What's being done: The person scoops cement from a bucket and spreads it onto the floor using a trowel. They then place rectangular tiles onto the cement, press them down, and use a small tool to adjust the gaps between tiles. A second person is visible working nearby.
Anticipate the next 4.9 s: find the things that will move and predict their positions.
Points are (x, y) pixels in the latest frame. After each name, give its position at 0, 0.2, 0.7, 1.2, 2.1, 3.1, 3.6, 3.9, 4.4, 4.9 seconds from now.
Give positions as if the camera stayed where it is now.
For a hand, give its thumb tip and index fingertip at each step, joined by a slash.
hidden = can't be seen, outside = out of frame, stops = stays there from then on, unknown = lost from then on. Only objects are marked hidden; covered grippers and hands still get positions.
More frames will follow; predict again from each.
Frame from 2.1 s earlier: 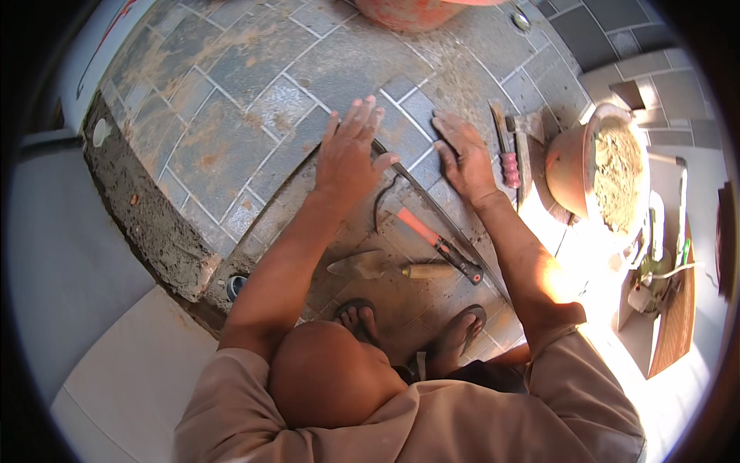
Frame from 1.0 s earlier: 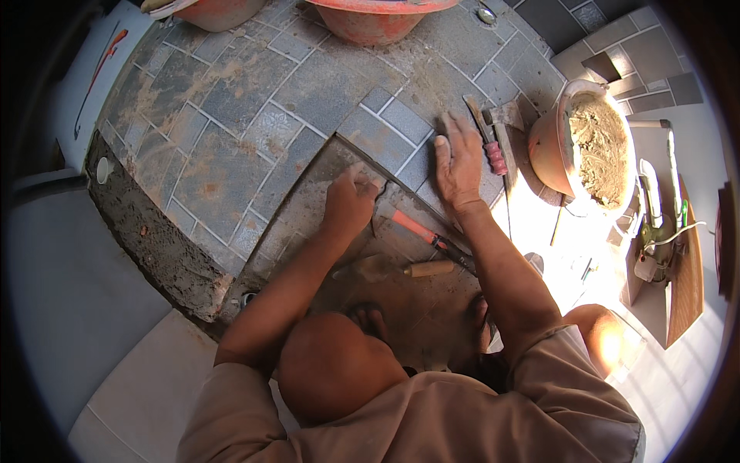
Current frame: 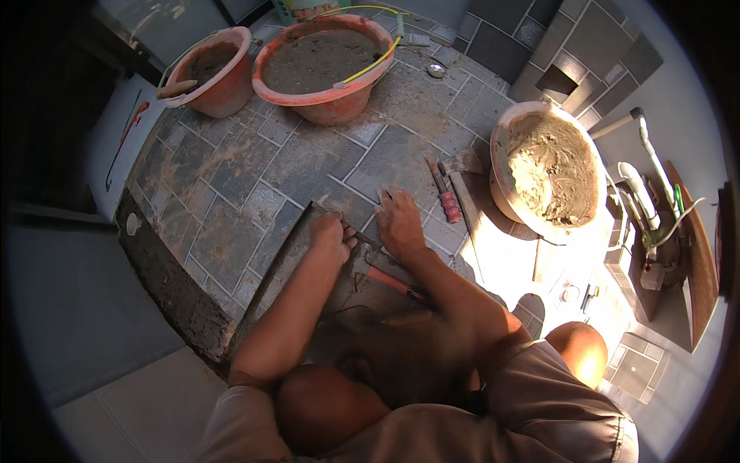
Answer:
grey patterned rectangular tile: (350, 204) (346, 201) (230, 252) (149, 345) (167, 339) (501, 226) (500, 202) (529, 235) (544, 244) (545, 244)
wooden-handled trowel: (372, 319) (372, 319) (372, 319) (372, 319) (364, 278) (531, 175) (555, 206) (572, 215) (560, 254) (570, 215)
pale orange bucket of cement: (546, 170) (546, 170) (546, 170) (546, 170) (546, 170) (546, 170) (546, 170) (549, 207) (567, 235) (559, 215)
left hand: (340, 215)/(342, 215) (330, 210)/(329, 202) (223, 199)/(264, 197) (87, 388)/(131, 256) (117, 304)/(161, 259) (490, 196)/(471, 202) (491, 191)/(476, 164) (509, 236)/(501, 175) (523, 247)/(516, 179) (543, 242)/(521, 170)
right hand: (378, 210)/(382, 191) (373, 210)/(375, 190) (654, 280)/(647, 285) (490, 315)/(473, 306) (410, 297)/(401, 277) (548, 192)/(545, 187) (567, 210)/(564, 206) (585, 225)/(585, 219) (568, 262)/(570, 257) (568, 260)/(566, 249)

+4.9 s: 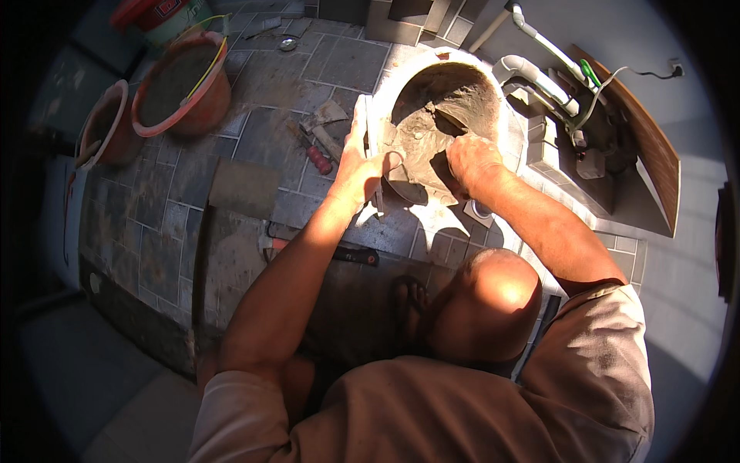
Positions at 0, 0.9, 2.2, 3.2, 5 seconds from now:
grey patterned rectangular tile: (372, 156) (345, 150) (330, 139) (253, 163) (239, 228)
wooden-handled trowel: (449, 125) (418, 132) (439, 121) (287, 136) (266, 249)
pale orange bucket of cement: (439, 130) (425, 131) (401, 99) stops
left hand: (403, 158)/(367, 99) (363, 149)/(364, 115) (348, 121)/(336, 102) (181, 154)/(228, 113) (179, 225)/(213, 187)
right hand: (468, 171)/(463, 162) (446, 174)/(450, 167) (459, 147)/(460, 153) (379, 155)/(353, 128) (322, 216)/(347, 222)

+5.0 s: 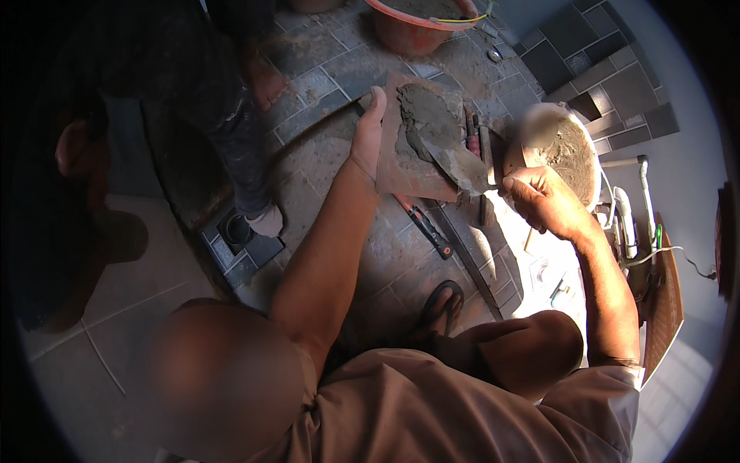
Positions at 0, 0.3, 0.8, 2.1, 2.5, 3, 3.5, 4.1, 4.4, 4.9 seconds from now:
grey patterned rectangular tile: (421, 137) (408, 133) (418, 148) (418, 156) (420, 161) (417, 157) (388, 132) (393, 141) (417, 153) (415, 152)
wooden-handled trowel: (468, 169) (466, 164) (457, 144) (466, 137) (464, 139) (451, 192) (459, 194) (479, 142) (483, 142) (468, 159)
left hand: (377, 85)/(427, 91) (358, 87)/(426, 94) (375, 95)/(431, 106) (387, 100)/(447, 118) (386, 101)/(435, 116) (376, 105)/(427, 122) (334, 101)/(389, 95) (344, 99)/(401, 97) (372, 104)/(419, 110) (367, 104)/(411, 107)
right hand: (510, 186)/(513, 203) (506, 190)/(504, 194) (500, 170)/(498, 177) (504, 158)/(499, 160) (514, 154)/(508, 161) (492, 191)/(492, 212) (496, 207)/(489, 225) (508, 167)/(511, 174) (514, 167)/(521, 178) (498, 178)/(499, 193)

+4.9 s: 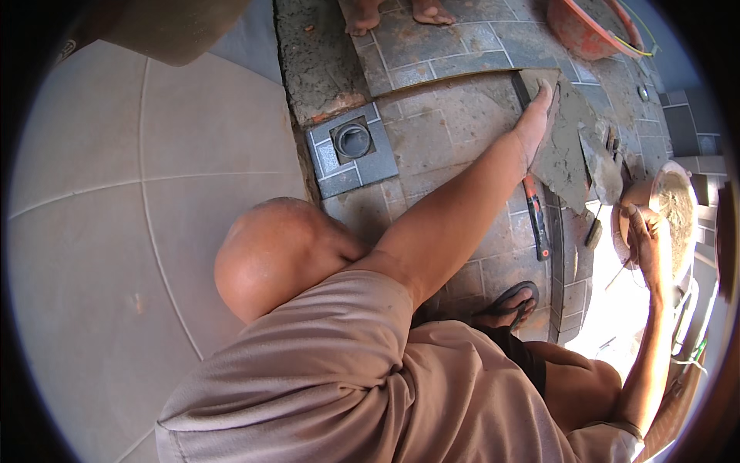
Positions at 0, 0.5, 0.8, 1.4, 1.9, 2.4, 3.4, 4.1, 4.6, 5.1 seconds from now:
grey patterned rectangular tile: (564, 145) (555, 129) (571, 141) (570, 151) (567, 156) (534, 109) (552, 121) (573, 152) (577, 163) (582, 164)
wooden-handled trowel: (606, 176) (607, 189) (598, 168) (610, 159) (590, 202) (596, 188) (584, 207) (625, 169) (613, 181) (616, 203)
left hand: (540, 77)/(572, 101) (526, 69)/(568, 89) (545, 75)/(585, 102) (548, 80)/(596, 117) (548, 85)/(584, 124) (493, 67)/(544, 76) (514, 56)/(561, 78) (549, 83)/(592, 122) (562, 88)/(599, 143) (566, 88)/(598, 138)
right hand: (625, 208)/(618, 222) (630, 227)/(634, 219) (631, 200)/(627, 223) (631, 197)/(631, 204) (618, 219)/(611, 237) (608, 236)/(609, 232) (614, 223)/(606, 245) (639, 204)/(630, 213) (635, 213)/(628, 221) (634, 227)/(625, 241)

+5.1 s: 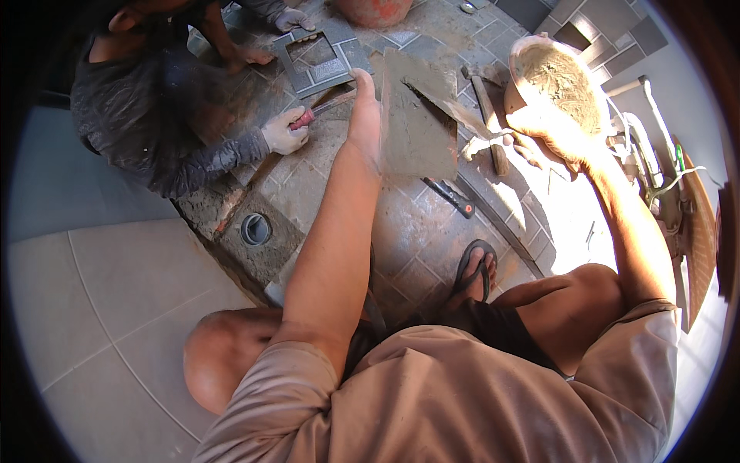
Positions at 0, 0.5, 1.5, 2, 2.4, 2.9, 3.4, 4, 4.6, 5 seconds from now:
grey patterned rectangular tile: (419, 116) (382, 101) (390, 114) (398, 112) (399, 114) (354, 104) (348, 105) (385, 112) (388, 110) (389, 104)
wooden-handled trowel: (469, 120) (447, 138) (453, 190) (435, 110) (463, 95) (476, 127) (436, 119) (423, 130) (438, 174) (441, 158)
left hand: (354, 70)/(421, 81) (312, 80)/(367, 67) (327, 84)/(383, 80) (330, 81)/(391, 76) (333, 80)/(393, 73) (284, 93)/(338, 66) (287, 115)/(341, 73) (324, 98)/(397, 80) (328, 100)/(392, 81) (337, 90)/(398, 70)
right hand: (502, 125)/(507, 143) (487, 141)/(496, 157) (482, 161)/(492, 186) (475, 124)/(482, 132) (494, 107)/(501, 118) (496, 129)/(501, 149) (470, 152)/(477, 146) (448, 127)/(450, 157) (464, 153)/(468, 180) (482, 154)/(491, 173)

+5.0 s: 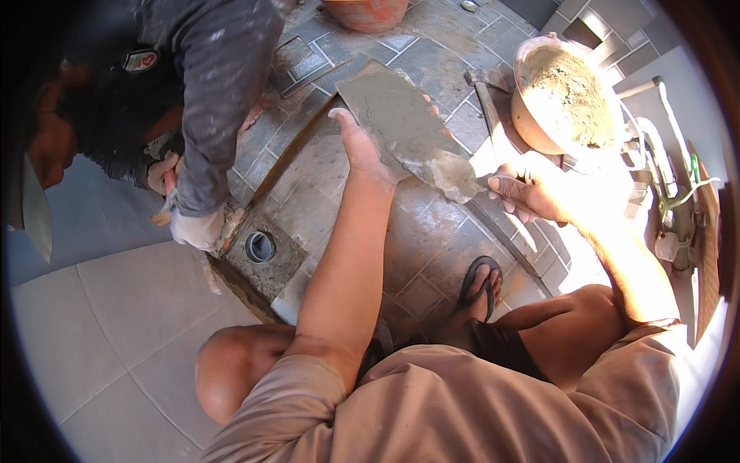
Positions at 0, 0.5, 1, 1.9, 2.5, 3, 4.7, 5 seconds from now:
grey patterned rectangular tile: (397, 120) (361, 134) (369, 120) (388, 103) (393, 98) (388, 96) (388, 92) (390, 98)
wooden-handled trowel: (454, 176) (595, 106) (582, 124) stops
left hand: (341, 107)/(405, 82) (308, 123)/(363, 96) (319, 116)/(364, 99) (352, 111)/(350, 114) (371, 109)/(365, 112) (370, 105)/(365, 108) (375, 108)/(373, 111) (382, 114)/(358, 105)
right hand: (495, 179)/(504, 198) (605, 119)/(613, 115) (408, 167)/(414, 149) (427, 118)/(432, 122) (440, 108)/(444, 112) (439, 105)/(442, 113) (369, 71)/(369, 37) (445, 79)/(455, 59)

